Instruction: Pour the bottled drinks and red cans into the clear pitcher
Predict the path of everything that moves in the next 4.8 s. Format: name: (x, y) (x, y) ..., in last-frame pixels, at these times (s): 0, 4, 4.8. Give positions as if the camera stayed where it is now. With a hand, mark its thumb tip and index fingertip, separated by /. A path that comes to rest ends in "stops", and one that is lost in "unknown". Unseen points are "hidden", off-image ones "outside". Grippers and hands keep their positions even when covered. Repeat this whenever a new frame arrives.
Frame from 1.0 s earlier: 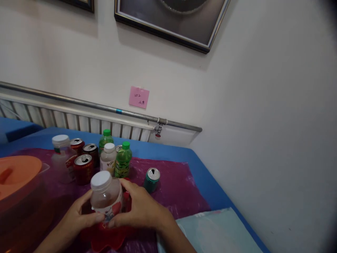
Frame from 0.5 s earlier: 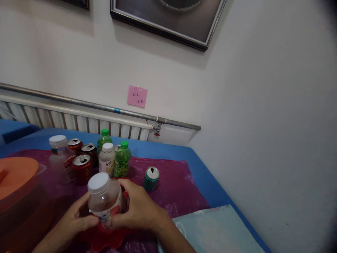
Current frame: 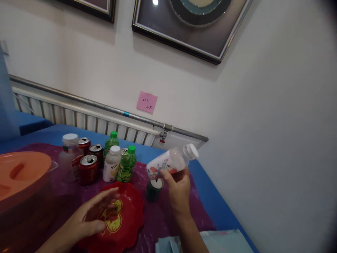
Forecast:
clear bottle with pink fruit label: (171, 163) (151, 161) (151, 161)
left hand: (105, 216)/(117, 191) (92, 217)/(83, 206) (137, 151)/(134, 146)
right hand: (162, 169)/(172, 163) (150, 165)/(151, 156) (168, 161)/(165, 154)

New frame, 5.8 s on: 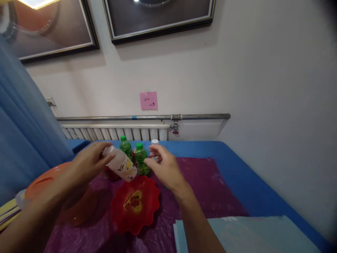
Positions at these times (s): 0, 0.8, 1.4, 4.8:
clear bottle with yellow fruit label: (126, 168) (121, 183) (124, 177) (128, 191)
white bottle cap: (120, 154) (100, 173) hidden (103, 245)
right hand: (147, 160)/(146, 148) (126, 204)/(120, 176) (131, 196)/(126, 171) (124, 212)/(127, 181)

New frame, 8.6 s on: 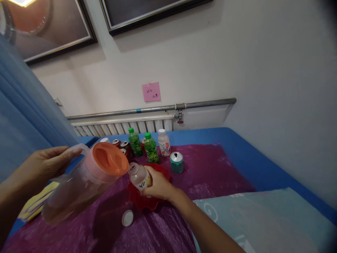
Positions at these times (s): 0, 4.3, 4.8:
left hand: (81, 148)/(70, 163) (89, 147)/(80, 158) (91, 146)/(84, 156)

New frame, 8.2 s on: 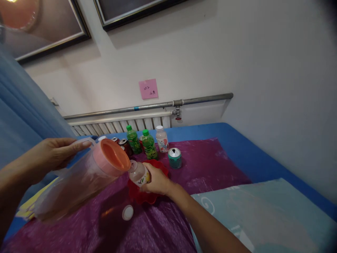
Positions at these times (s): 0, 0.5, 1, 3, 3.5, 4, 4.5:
clear bottle with yellow fruit label: (140, 174) (140, 174) (139, 174) (144, 170) stops
clear pitcher with orange lid: (83, 179) (82, 179) (82, 179) (104, 173) (100, 174) (96, 175) (96, 175)
left hand: (92, 142)/(87, 152) (94, 142)/(82, 153) (93, 142)/(79, 154) (82, 165)/(76, 175) unknown
right hand: (140, 191)/(138, 167) (140, 190)/(139, 167) (140, 190)/(138, 167) (143, 182)/(142, 162) (143, 183)/(142, 163) (145, 178)/(145, 157) (144, 181)/(144, 159)

